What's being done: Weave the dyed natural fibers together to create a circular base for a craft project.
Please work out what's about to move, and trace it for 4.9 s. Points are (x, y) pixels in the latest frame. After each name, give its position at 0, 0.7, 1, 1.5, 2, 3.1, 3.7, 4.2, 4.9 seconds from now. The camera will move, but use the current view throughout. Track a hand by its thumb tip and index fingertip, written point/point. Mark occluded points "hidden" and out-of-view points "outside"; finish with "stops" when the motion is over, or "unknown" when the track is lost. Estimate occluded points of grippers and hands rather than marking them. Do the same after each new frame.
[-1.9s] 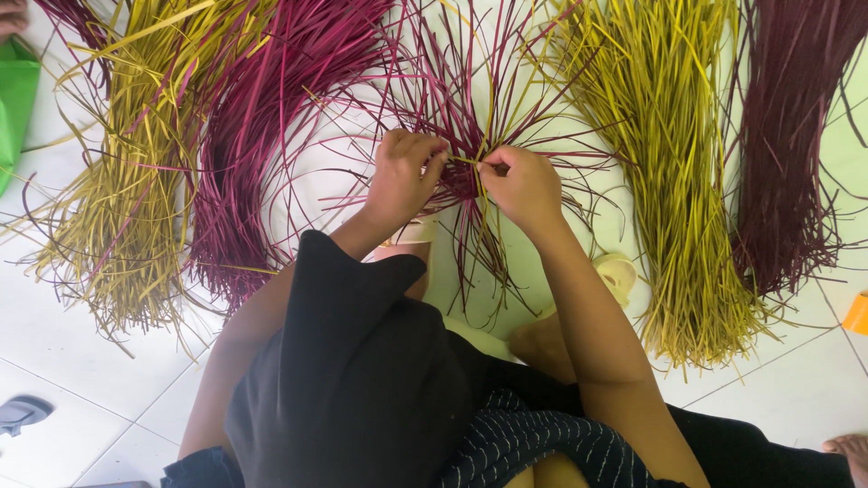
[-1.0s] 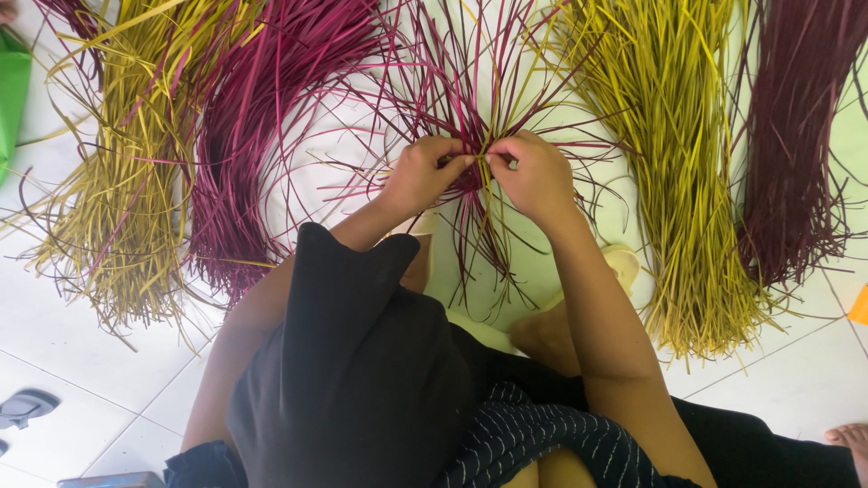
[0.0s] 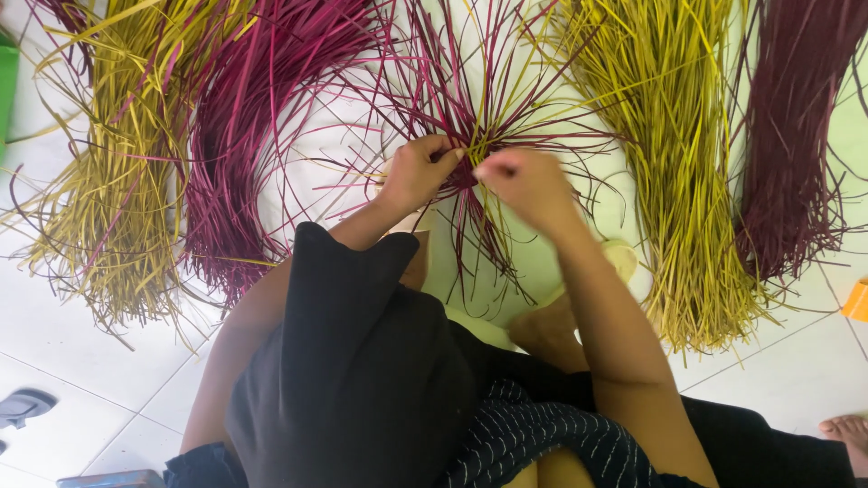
right hand: (491, 162)/(491, 161) (476, 161)/(469, 152) (488, 148)/(486, 141) (459, 192)/(466, 193) (445, 183)/(445, 179) (471, 169)/(476, 158) (483, 162)/(470, 164) (482, 155)/(485, 152) (476, 162)/(475, 155)

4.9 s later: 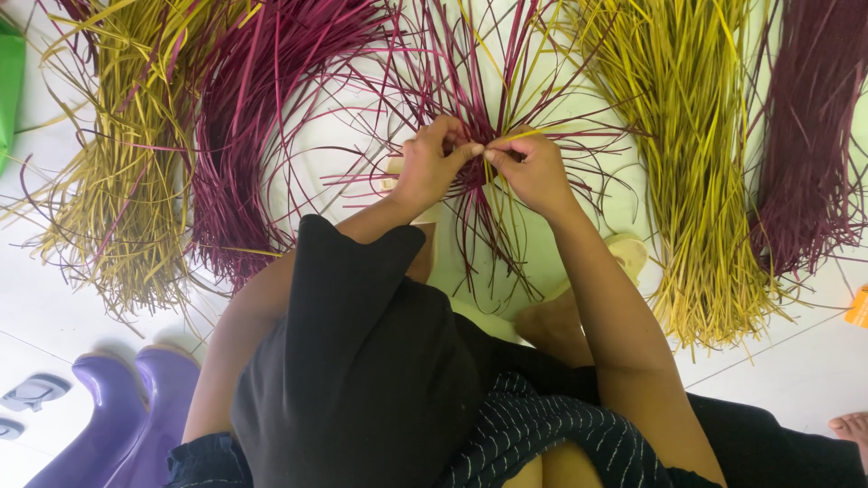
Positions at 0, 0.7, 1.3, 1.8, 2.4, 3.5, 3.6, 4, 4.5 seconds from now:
left hand: (484, 149)/(466, 141) (474, 145)/(475, 142) (477, 163)/(472, 158) (476, 157)/(466, 154) (480, 150)/(478, 143) (481, 150)/(484, 142) stops

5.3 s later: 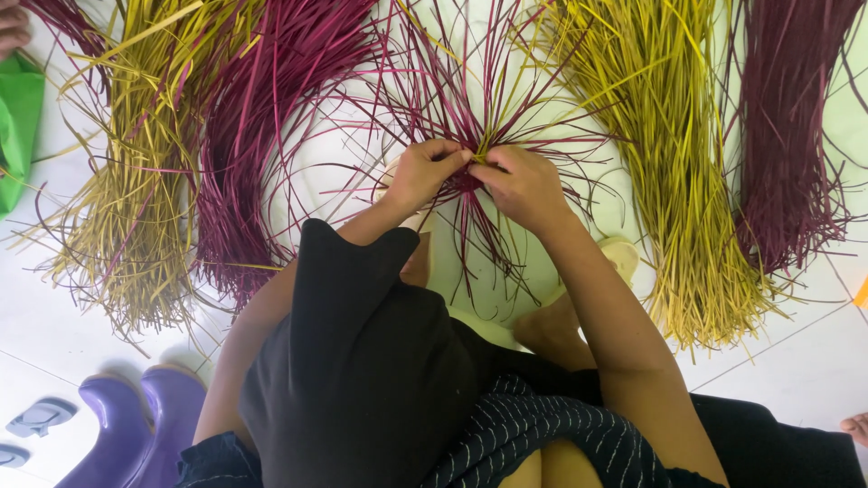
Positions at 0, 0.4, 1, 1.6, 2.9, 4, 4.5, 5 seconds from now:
left hand: (471, 158)/(468, 153) (469, 157)/(468, 154) (468, 156)/(465, 157) (465, 159)/(466, 160) (473, 165)/(467, 170) (468, 162)/(463, 163) (454, 151)/(455, 165) (464, 159)/(461, 161)
right hand: (485, 165)/(478, 170) (483, 156)/(488, 158) (479, 166)/(493, 172) (473, 169)/(482, 163) (482, 136)/(488, 135) (467, 185)/(473, 183) (458, 182)/(479, 172) (467, 179)/(480, 186)

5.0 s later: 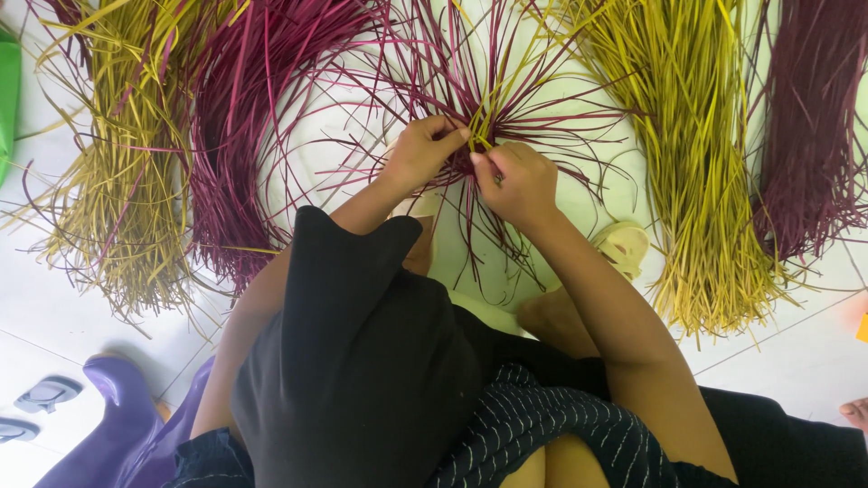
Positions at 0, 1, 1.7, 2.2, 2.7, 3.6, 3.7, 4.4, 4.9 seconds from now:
maroon and yellow woven fiber base: (472, 144) (472, 146) (472, 146) (475, 139) (475, 127) (484, 117) (485, 119) (476, 118) (486, 121)
left hand: (469, 134)/(466, 136) (462, 135)/(465, 131) (462, 134)/(465, 130) (467, 132)/(466, 131) (465, 114)/(457, 123) (490, 109)/(477, 105) (488, 108)/(476, 103) (471, 104)/(466, 100) (456, 100)/(457, 99)
right hand: (472, 156)/(486, 163) (483, 159)/(488, 161) (479, 163)/(482, 153) (491, 154)/(497, 145) (775, 40)/(779, 42) (595, 61)/(599, 38) (497, 101)/(493, 82) (482, 113)/(479, 103) (677, 52)/(677, 48)

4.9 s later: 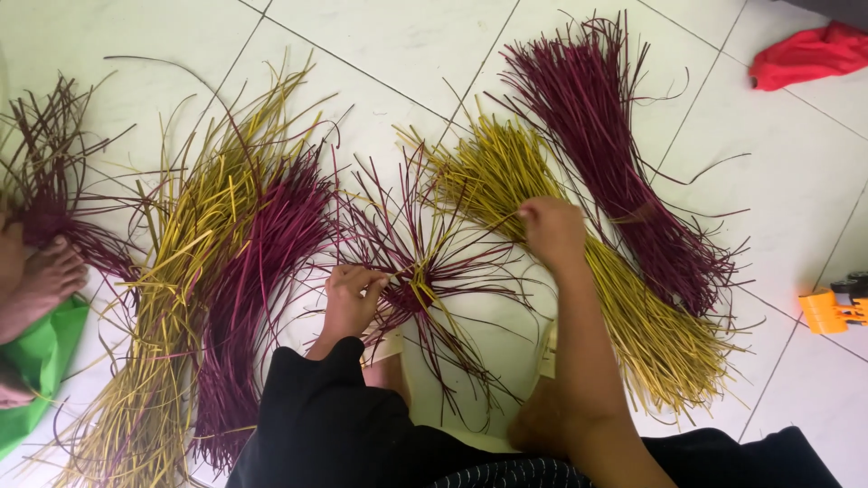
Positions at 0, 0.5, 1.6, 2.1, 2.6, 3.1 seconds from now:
single yellow fiber strand: hidden hidden hidden (386, 306) (490, 238) (415, 270)
left hand: (386, 280)/(386, 279) (403, 286)/(404, 280) (392, 279)/(397, 277) (399, 280)/(404, 280) (377, 286)/(378, 288) (367, 275)/(366, 272)
right hand: (519, 217)/(518, 214) (410, 274)/(415, 272) (458, 229)/(450, 228) (405, 264)/(401, 271) (598, 190)/(587, 189) (426, 271)/(423, 269)

